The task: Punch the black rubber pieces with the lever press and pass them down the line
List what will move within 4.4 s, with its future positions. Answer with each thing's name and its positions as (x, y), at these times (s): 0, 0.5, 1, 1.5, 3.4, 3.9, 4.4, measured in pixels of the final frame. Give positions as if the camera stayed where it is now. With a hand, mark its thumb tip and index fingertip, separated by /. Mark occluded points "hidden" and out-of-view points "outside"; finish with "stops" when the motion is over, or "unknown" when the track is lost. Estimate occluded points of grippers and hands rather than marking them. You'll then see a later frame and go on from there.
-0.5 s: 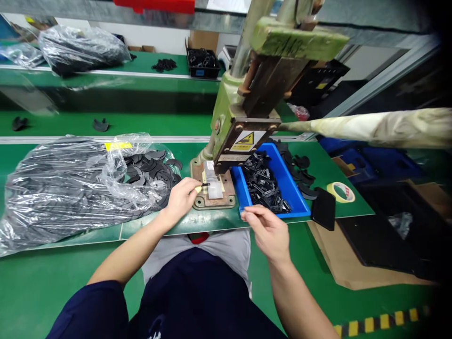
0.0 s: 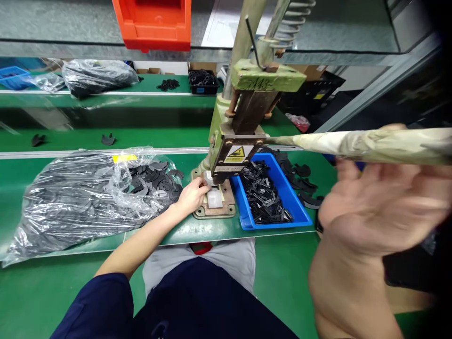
tape-wrapped press lever: (360, 144) (280, 185) (272, 189) (272, 188) (267, 191) (267, 188) (270, 186)
curved black rubber piece: hidden hidden (175, 175) (181, 191) (204, 194) (203, 192) (203, 189)
left hand: (203, 191)/(210, 189) (201, 194)/(210, 190) (174, 173)/(179, 170) (172, 194)/(183, 195) (208, 188)/(201, 189) (205, 189)/(201, 185) (176, 179)/(176, 178)

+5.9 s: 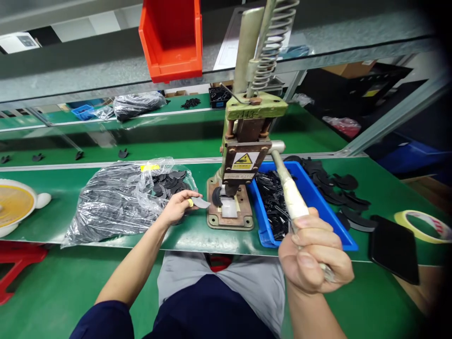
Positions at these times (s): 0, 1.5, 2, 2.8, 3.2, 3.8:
tape-wrapped press lever: (294, 200) hidden (290, 206) (294, 199) (372, 158) (353, 144)
curved black rubber piece: (200, 202) (223, 201) (222, 200) (219, 199) (215, 199) (217, 232)
left hand: (197, 200)/(198, 196) (223, 197)/(219, 189) unknown

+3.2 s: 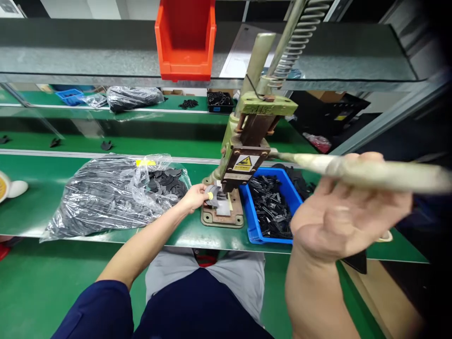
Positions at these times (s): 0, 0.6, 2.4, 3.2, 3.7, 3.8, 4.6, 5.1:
tape-wrapped press lever: (346, 169) (332, 157) stops
small black plastic clip: hidden (207, 225) (145, 143) (155, 146) stops
curved black rubber piece: (213, 197) (210, 227) (145, 143) (155, 146) stops
small black plastic clip: hidden hidden hidden hidden (277, 213) (272, 216) (237, 247) (234, 238)
left hand: (215, 196)/(210, 194) (215, 223)/(219, 223) (146, 148)/(143, 145) (203, 207)/(199, 201) (222, 220)/(223, 218) (229, 224)/(231, 222) (227, 246)/(232, 246) (222, 241)/(226, 240)
right hand: (327, 211)/(399, 182) (218, 230)/(211, 235) (211, 235)/(207, 235) (263, 209)/(266, 205) (274, 211)/(274, 211) (272, 216)/(269, 214) (233, 249)/(232, 243) (234, 239)/(231, 238)

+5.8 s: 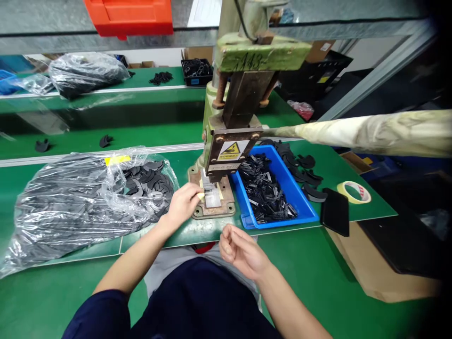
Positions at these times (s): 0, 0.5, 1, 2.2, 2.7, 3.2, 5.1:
tape-wrapped press lever: (360, 133) (360, 133) (398, 132) (279, 186) (278, 186) (279, 189) hidden
curved black rubber piece: hidden hidden hidden (164, 197) (176, 209) (182, 228) hidden
left hand: (202, 194)/(205, 196) (200, 188)/(207, 189) (197, 191)/(208, 188) (161, 193)/(168, 190) (160, 197)/(171, 195) (175, 215)/(178, 208) unknown
right hand: (229, 231)/(226, 237) (262, 235)/(256, 241) unknown

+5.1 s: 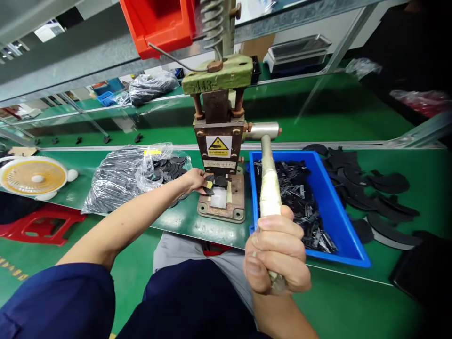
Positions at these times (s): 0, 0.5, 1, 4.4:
curved black rubber piece: hidden (197, 187) (187, 183) hidden
curved black rubber piece: hidden hidden (180, 161) (216, 184)

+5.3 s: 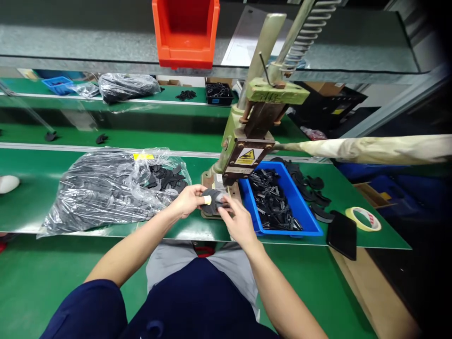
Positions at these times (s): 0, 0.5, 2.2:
left hand: (215, 201)/(210, 196) (201, 210)/(208, 211) unknown

